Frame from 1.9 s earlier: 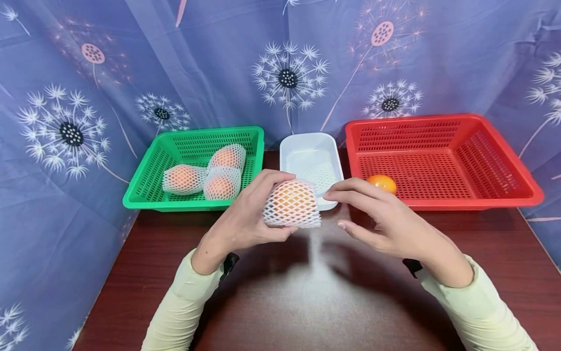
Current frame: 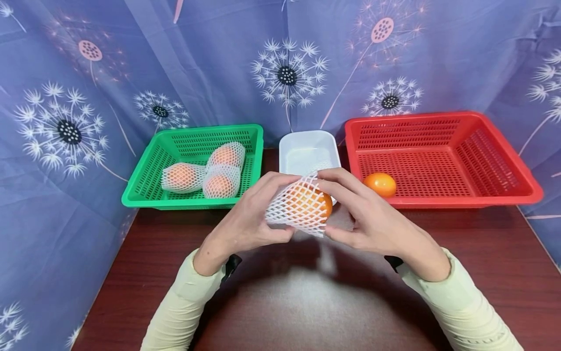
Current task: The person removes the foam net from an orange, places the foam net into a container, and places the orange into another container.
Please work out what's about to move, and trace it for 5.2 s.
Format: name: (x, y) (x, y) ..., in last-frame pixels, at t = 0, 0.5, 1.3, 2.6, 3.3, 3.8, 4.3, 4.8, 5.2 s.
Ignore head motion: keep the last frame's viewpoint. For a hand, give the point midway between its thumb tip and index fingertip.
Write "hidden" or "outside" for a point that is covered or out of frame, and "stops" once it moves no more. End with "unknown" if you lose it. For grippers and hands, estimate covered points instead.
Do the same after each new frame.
orange: (309, 204) (313, 205) (317, 204) (334, 195) (363, 186) (383, 175) (392, 164) (410, 165) (416, 171)
white foam net: (298, 205) (299, 207) (300, 206) (290, 197) (286, 178) (292, 174) (312, 176) (318, 180) (319, 187)
left hand: (301, 205) (303, 207) (303, 207) (286, 192) (283, 173) (290, 168) (310, 168) (315, 179) (317, 186)
right hand: (321, 209) (313, 213) (316, 211) (327, 199) (361, 190) (382, 179) (392, 168) (408, 167) (416, 176)

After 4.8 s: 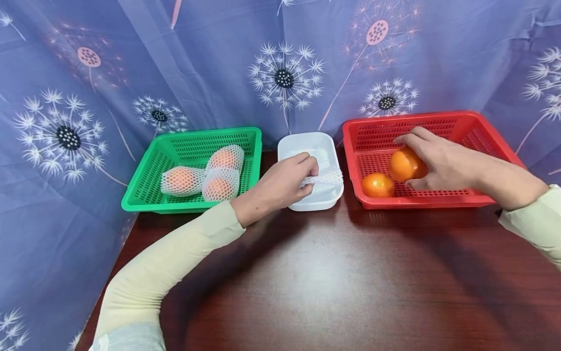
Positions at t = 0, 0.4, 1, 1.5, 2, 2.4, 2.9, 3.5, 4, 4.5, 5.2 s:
orange: (408, 165) (414, 171) (411, 181) (408, 184) stops
white foam net: (316, 181) (318, 188) (320, 190) (320, 192) (319, 191) (319, 190) (318, 192) (319, 193) (318, 194) (313, 192) (313, 192)
left hand: (313, 180) (315, 187) (320, 195) (319, 197) (318, 192) (317, 191) (316, 197) (315, 199) (320, 194) (313, 193) (305, 191)
right hand: (406, 167) (413, 176) (415, 183) (409, 184) (407, 185) (407, 186) (408, 186) (408, 185) (411, 185) (411, 182) (407, 177)

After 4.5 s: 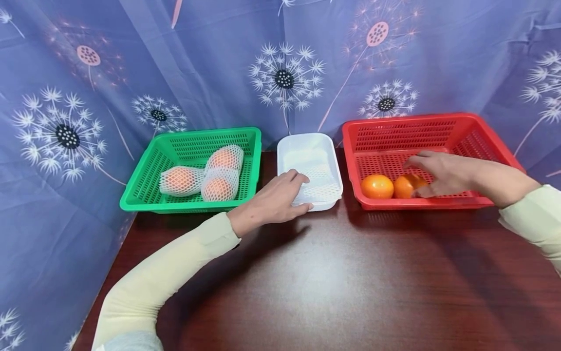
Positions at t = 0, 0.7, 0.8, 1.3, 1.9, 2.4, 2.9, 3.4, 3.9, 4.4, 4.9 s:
left hand: (312, 193) (305, 191) (303, 190) (296, 189) (283, 188) (268, 184) (254, 177) (237, 175) (227, 175) (220, 178) (219, 178)
right hand: (410, 183) (407, 178) (404, 178) (396, 181) (390, 190) (381, 205) (374, 213) (374, 219) stops

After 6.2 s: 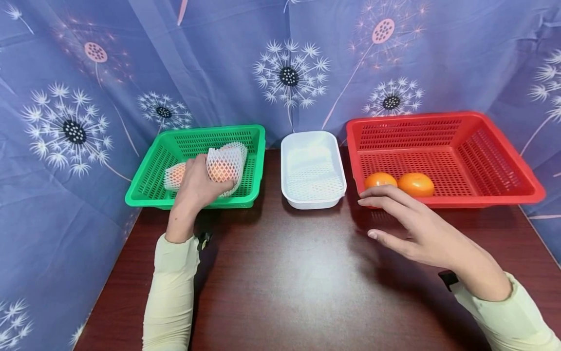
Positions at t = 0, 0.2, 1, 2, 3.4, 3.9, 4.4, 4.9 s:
orange: (221, 171) (220, 168) (234, 166) (269, 186) (309, 223) (312, 221) stops
white foam net: (224, 169) (224, 167) (237, 161) (276, 183) (322, 221) stops
left hand: (225, 171) (224, 168) (239, 165) (277, 186) (315, 221) (316, 220) stops
right hand: (368, 222) (366, 223) (367, 225) (369, 224) (356, 219) (347, 225) (341, 230) (334, 230)

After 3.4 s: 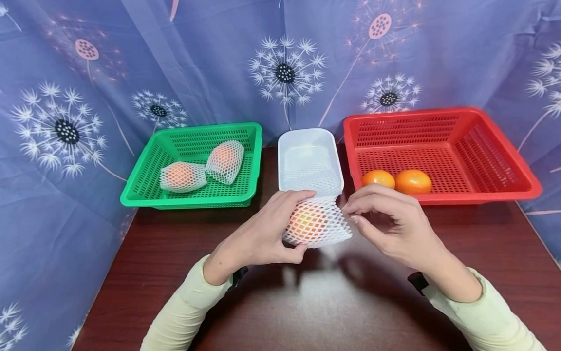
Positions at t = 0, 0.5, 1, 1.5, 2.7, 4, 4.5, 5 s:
orange: (306, 222) (309, 220) (311, 220) (312, 220) (320, 218) (338, 212) (353, 203) (387, 188)
white foam net: (316, 222) (317, 222) (318, 224) (317, 223) (315, 220) (317, 207) (306, 200) (299, 177)
left hand: (312, 220) (313, 218) (313, 217) (315, 217) (312, 216) (293, 207) (285, 199) (279, 184)
right hand: (353, 218) (344, 224) (338, 228) (331, 229) (330, 228) (342, 216) (353, 206) (387, 192)

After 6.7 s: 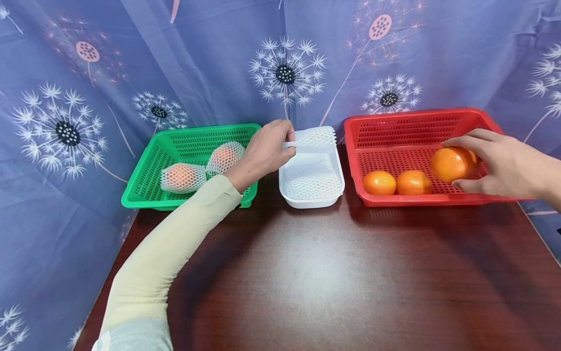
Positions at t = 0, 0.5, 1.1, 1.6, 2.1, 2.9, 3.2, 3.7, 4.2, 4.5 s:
orange: (453, 165) (453, 168) (453, 177) (448, 181) stops
white foam net: (310, 139) (317, 140) (317, 147) (315, 155) (315, 157) (307, 151) stops
left hand: (293, 145) (300, 143) (304, 149) (303, 165) (303, 173) (294, 167) (288, 165) (279, 161) (258, 159) (251, 156)
right hand: (452, 169) (451, 171) (454, 177) (451, 179) (447, 182) (449, 181) (448, 175) (442, 165) (434, 166) (433, 165)

